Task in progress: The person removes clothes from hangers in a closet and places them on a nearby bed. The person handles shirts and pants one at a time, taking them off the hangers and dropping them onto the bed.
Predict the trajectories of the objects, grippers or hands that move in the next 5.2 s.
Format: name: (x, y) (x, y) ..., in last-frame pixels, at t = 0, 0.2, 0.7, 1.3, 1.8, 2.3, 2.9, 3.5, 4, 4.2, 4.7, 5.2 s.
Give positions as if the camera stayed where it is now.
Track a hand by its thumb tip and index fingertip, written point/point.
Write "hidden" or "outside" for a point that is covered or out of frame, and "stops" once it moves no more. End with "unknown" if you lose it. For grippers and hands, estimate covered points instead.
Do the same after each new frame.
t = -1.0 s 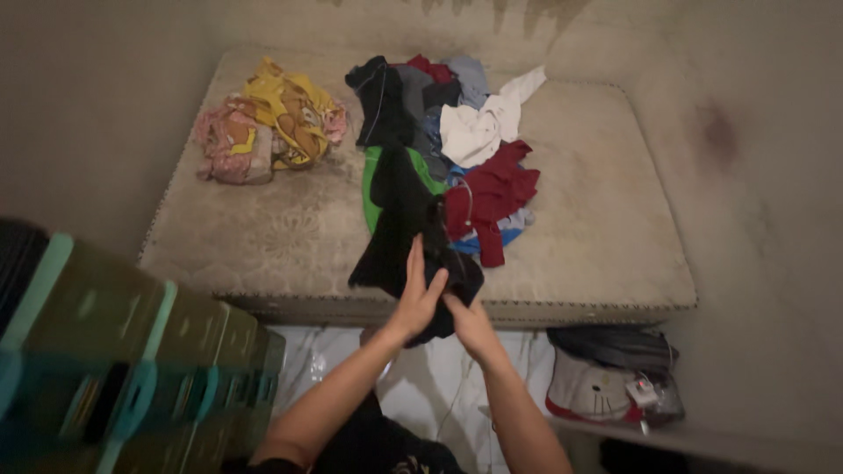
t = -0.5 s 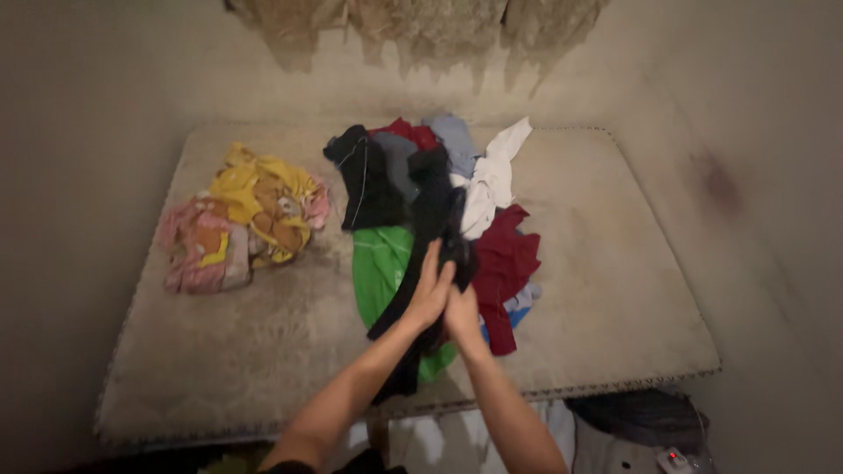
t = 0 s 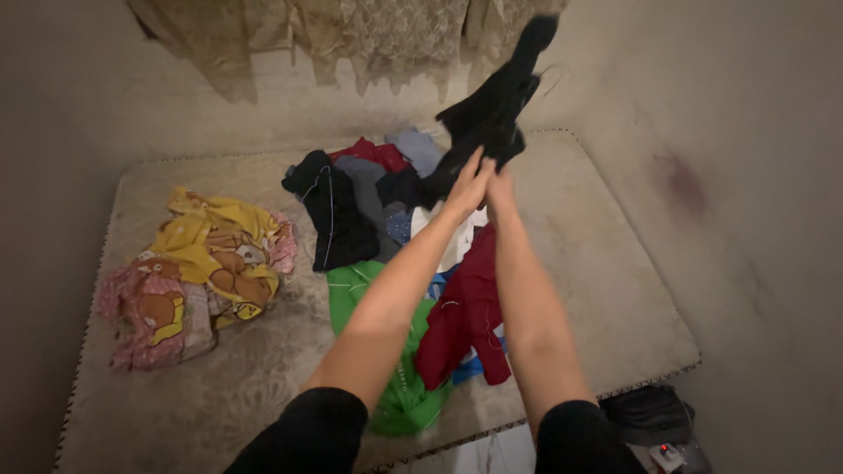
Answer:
black garment: (490, 118) (456, 179) (443, 222) stops
left hand: (489, 163)/(481, 150) (475, 225)/(469, 215) (470, 344)/(472, 330) outside outside outside outside outside outside outside outside outside
right hand: (489, 167)/(484, 168) (474, 226)/(464, 228) (477, 345)/(471, 332) outside outside outside outside outside outside outside outside outside

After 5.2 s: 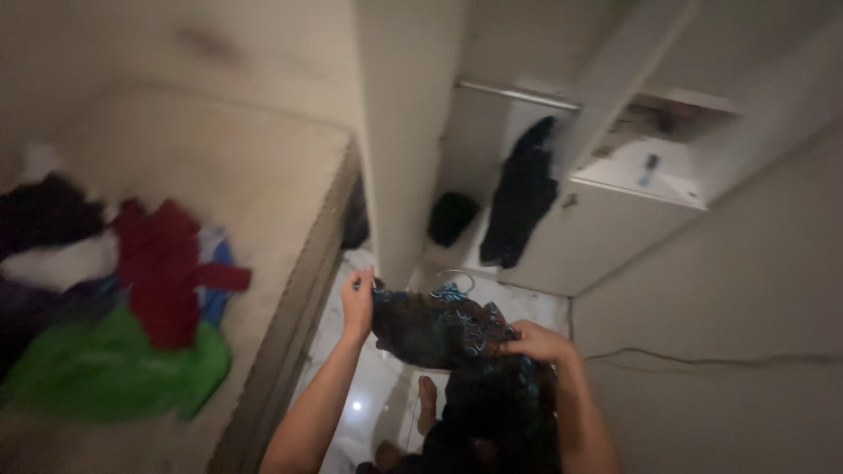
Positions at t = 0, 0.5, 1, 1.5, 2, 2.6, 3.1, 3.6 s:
blue and brown patterned shirt on a hanger: (445, 332) (304, 363) (225, 404) (77, 376) outside outside stops
left hand: (369, 268)/(373, 284) (175, 399)/(152, 409) outside (47, 355)/outside outside (190, 323)/(189, 325) (170, 322)/(176, 305) (321, 283)/(332, 268)
right hand: (504, 350)/(495, 348) (358, 333)/(339, 331) (266, 344)/(274, 354) (139, 311)/(138, 322) outside (227, 322)/(236, 333) (215, 272)/(204, 278) (365, 264)/(346, 264)

